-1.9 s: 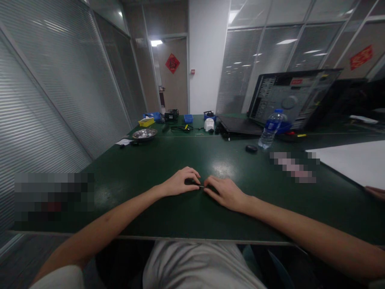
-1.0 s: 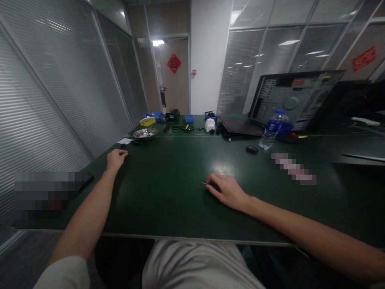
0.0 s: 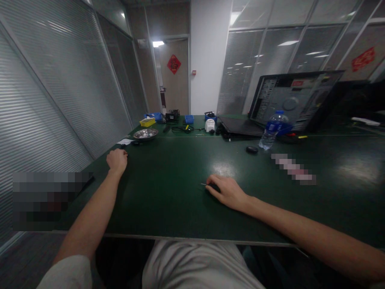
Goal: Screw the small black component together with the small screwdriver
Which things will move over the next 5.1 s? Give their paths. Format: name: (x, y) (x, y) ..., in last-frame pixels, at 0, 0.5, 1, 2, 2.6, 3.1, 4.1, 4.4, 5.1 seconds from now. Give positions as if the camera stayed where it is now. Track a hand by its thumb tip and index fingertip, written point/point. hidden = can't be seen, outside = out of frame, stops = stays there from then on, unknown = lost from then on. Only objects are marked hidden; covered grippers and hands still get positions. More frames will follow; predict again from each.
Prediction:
small black component: hidden hidden (134, 156) (195, 183) (196, 184) (196, 184) (200, 189) stops
left hand: (127, 155)/(126, 155) (127, 154)/(125, 155) (136, 156)/(136, 155) (198, 186)/(200, 182) (198, 189)/(200, 184) (199, 189)/(201, 185) (202, 192)/(207, 189) (201, 191)/(206, 188) (201, 190)/(206, 186)

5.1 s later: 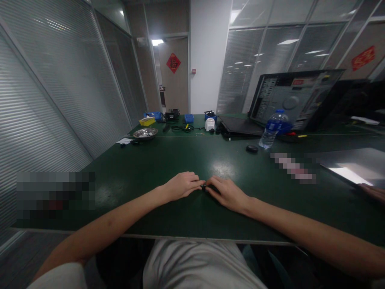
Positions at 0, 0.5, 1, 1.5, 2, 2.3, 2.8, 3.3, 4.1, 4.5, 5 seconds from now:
small screwdriver: (212, 186) (211, 186) (212, 184) (213, 183) (212, 182) (212, 181) (213, 181) (215, 180) (217, 176) stops
small black component: (203, 188) (203, 187) (200, 186) (202, 185) (202, 185) (202, 185) (202, 185) (202, 184) (192, 178) (154, 155) (138, 152)
left hand: (201, 189)/(207, 185) (203, 189)/(205, 189) (204, 192)/(206, 186) (200, 184)/(205, 183) (198, 182)/(203, 181) (197, 181)/(204, 178) (197, 182)/(204, 179) (198, 185)/(204, 179) (194, 182)/(198, 180) (157, 156)/(159, 154) (140, 153)/(143, 152)
right hand: (208, 190)/(206, 188) (207, 190)/(205, 188) (208, 187)/(206, 185) (208, 186)/(206, 185) (209, 185)/(208, 184) (209, 184)/(208, 183) (209, 183)/(209, 182) (210, 181)/(210, 181) (212, 177)/(213, 177) stops

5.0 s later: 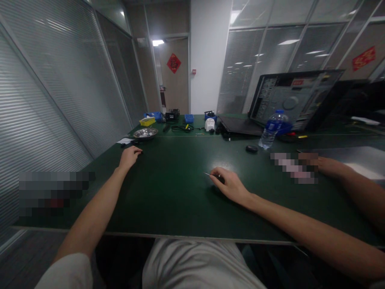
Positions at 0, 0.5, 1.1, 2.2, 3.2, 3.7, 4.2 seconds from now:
small screwdriver: (216, 177) (215, 177) (215, 177) (214, 180) (214, 184) stops
small black component: hidden hidden hidden (164, 160) (199, 182) (202, 185) (203, 184)
left hand: (140, 152)/(143, 152) (139, 152)/(140, 152) (139, 152)/(139, 152) (165, 161)/(167, 160) (200, 185)/(203, 182) stops
right hand: (212, 177)/(212, 177) (212, 177)/(211, 178) (211, 178)/(211, 178) (210, 182)/(210, 181) (211, 186)/(211, 184) (209, 188)/(208, 186) (208, 186)/(207, 185)

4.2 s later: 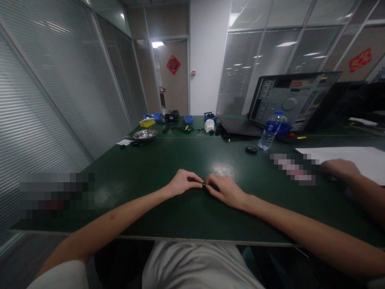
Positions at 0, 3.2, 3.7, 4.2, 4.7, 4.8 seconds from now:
left hand: (203, 187)/(204, 183) (142, 155)/(143, 154) (140, 155)/(141, 154) stops

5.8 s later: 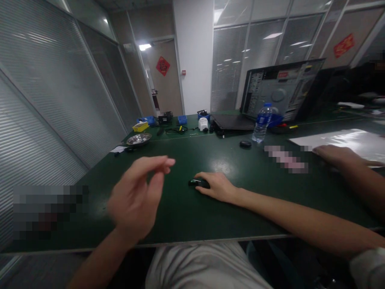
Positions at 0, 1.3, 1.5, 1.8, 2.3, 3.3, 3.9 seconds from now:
right hand: (198, 189)/(195, 179) (199, 189)/(195, 179) (199, 189)/(195, 179) (199, 189)/(195, 179) (205, 181)/(205, 181) (206, 184)/(205, 184) (202, 185)/(201, 185)

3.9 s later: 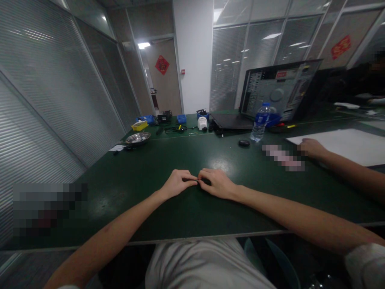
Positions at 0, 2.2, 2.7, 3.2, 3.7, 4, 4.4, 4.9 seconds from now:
small screwdriver: (205, 181) (204, 180) (205, 181) (209, 171) stops
small black component: (194, 181) (194, 182) (194, 182) (194, 182) (191, 176) (180, 169) (126, 161) (121, 161)
right hand: (201, 183)/(200, 182) (201, 183)/(201, 182) (201, 183)/(201, 182) (205, 171)/(204, 174) stops

